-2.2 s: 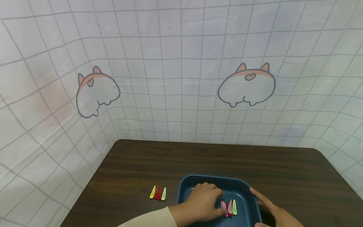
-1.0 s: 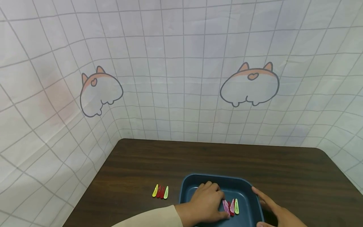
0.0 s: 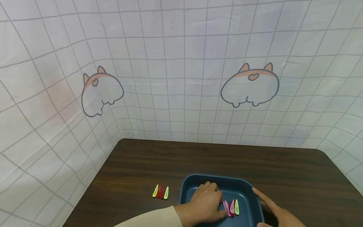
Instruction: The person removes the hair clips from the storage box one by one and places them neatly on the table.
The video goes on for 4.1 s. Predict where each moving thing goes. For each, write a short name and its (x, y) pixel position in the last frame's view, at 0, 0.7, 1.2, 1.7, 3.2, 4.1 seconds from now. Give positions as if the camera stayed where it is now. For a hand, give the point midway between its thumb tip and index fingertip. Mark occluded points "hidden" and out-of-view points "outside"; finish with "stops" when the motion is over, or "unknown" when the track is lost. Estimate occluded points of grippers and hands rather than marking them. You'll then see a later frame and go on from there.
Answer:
purple-pink hair clip: (226, 208) (227, 209) (226, 208) (224, 206) (207, 192) (191, 182)
left hand: (221, 206) (225, 208) (225, 207) (224, 204) (206, 189) (191, 180)

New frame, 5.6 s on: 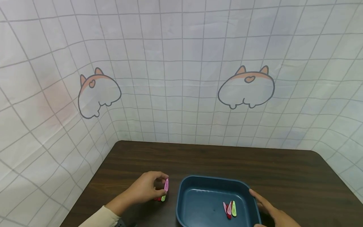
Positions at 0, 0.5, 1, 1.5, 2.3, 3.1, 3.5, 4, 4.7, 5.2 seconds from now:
purple-pink hair clip: (166, 185) (162, 186) (157, 187) (151, 189) (150, 192) stops
left hand: (168, 182) (164, 183) (159, 183) (154, 185) (152, 189) (154, 185) (160, 178) (173, 178) (194, 185) (202, 189)

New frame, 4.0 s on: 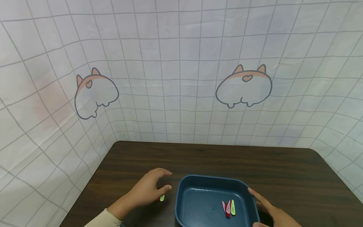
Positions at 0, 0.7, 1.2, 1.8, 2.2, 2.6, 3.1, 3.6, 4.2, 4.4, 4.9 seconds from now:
left hand: (171, 178) (193, 185) (200, 188) (207, 192) (213, 194) (217, 197) (223, 199) (223, 203) (222, 205) stops

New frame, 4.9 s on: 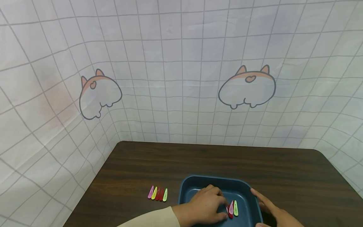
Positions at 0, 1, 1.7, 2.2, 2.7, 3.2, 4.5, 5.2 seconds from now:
red hair clip: (230, 212) (228, 211) (226, 210) (225, 209) (223, 208) (219, 201) (204, 192) (194, 186)
left hand: (226, 207) (225, 206) (226, 207) (226, 207) (224, 206) (219, 199) (205, 189) (194, 184)

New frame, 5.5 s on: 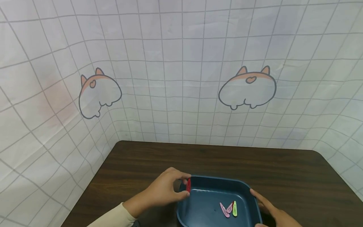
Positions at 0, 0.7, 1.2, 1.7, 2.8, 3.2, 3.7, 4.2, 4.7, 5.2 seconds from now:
red hair clip: (189, 185) (175, 183) (166, 183) (160, 185) (149, 188) (148, 194) stops
left hand: (190, 183) (177, 180) (167, 179) (163, 181) (151, 184) (151, 189) (150, 191) (152, 191) (153, 185) (161, 180)

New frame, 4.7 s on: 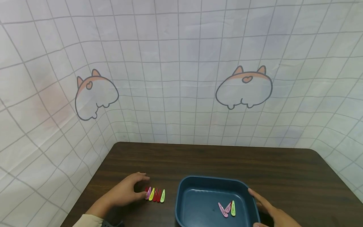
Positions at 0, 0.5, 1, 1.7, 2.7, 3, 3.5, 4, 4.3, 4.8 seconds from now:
left hand: (150, 183) (158, 178) (167, 179) (180, 182) (195, 187) (198, 188) (207, 192) (213, 194) (216, 195) (219, 197)

